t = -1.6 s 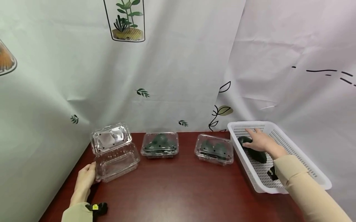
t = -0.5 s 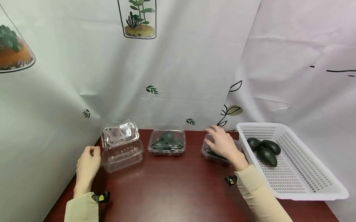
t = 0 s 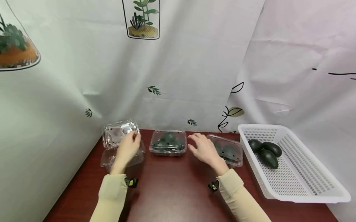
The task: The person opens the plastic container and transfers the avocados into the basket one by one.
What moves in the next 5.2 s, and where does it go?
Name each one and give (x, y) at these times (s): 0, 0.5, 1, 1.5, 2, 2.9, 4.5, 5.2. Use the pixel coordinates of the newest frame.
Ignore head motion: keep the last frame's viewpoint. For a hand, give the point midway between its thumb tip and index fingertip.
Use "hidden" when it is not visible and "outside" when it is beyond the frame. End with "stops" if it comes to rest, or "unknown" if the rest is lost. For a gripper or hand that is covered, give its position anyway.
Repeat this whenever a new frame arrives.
clear plastic clamshell container: (168, 144) (168, 144) (169, 143) (174, 143) (174, 144) (175, 141) (179, 146) (178, 147)
left hand: (135, 136) (156, 130) (152, 134) (153, 139) (152, 145) (153, 147) (156, 150) (158, 147)
right hand: (186, 143) (172, 150) (164, 152) (167, 152) (166, 153) (160, 153) (162, 147) (164, 156)

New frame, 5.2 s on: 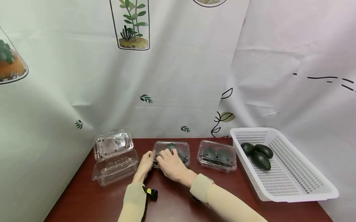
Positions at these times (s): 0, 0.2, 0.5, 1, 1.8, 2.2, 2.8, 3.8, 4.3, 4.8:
right hand: (158, 164) (168, 164) (181, 162) (182, 160) (178, 163) (179, 158) (177, 137) (178, 121) (177, 121) (168, 137)

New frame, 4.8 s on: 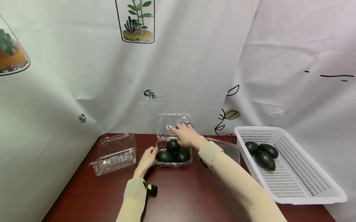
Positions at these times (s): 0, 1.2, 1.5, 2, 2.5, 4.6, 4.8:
dark green avocado: (173, 146) (172, 146) (174, 144) (185, 135) (209, 129) hidden hidden
right hand: (171, 134) (167, 148) (169, 145) (181, 136) (206, 130) unknown

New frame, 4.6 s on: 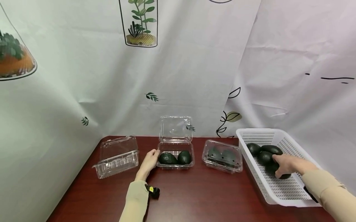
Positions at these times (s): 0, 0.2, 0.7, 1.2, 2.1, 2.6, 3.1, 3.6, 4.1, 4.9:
dark green avocado: (167, 159) (167, 159) (167, 159) (167, 159) (167, 159) (167, 159) (166, 156) (166, 156) (167, 150) (211, 133)

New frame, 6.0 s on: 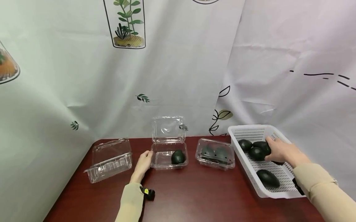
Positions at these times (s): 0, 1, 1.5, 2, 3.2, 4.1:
dark green avocado: (278, 158) hidden hidden (277, 169) stops

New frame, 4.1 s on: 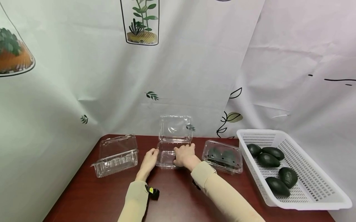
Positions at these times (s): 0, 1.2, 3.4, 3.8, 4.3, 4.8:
dark green avocado: (184, 158) (191, 139) (264, 169) (264, 170) (268, 170) (268, 170)
left hand: (154, 154) (153, 154) (153, 154) (152, 154) (152, 148) (168, 142)
right hand: (172, 158) (182, 142) (251, 164) (253, 163) (256, 162) (247, 144)

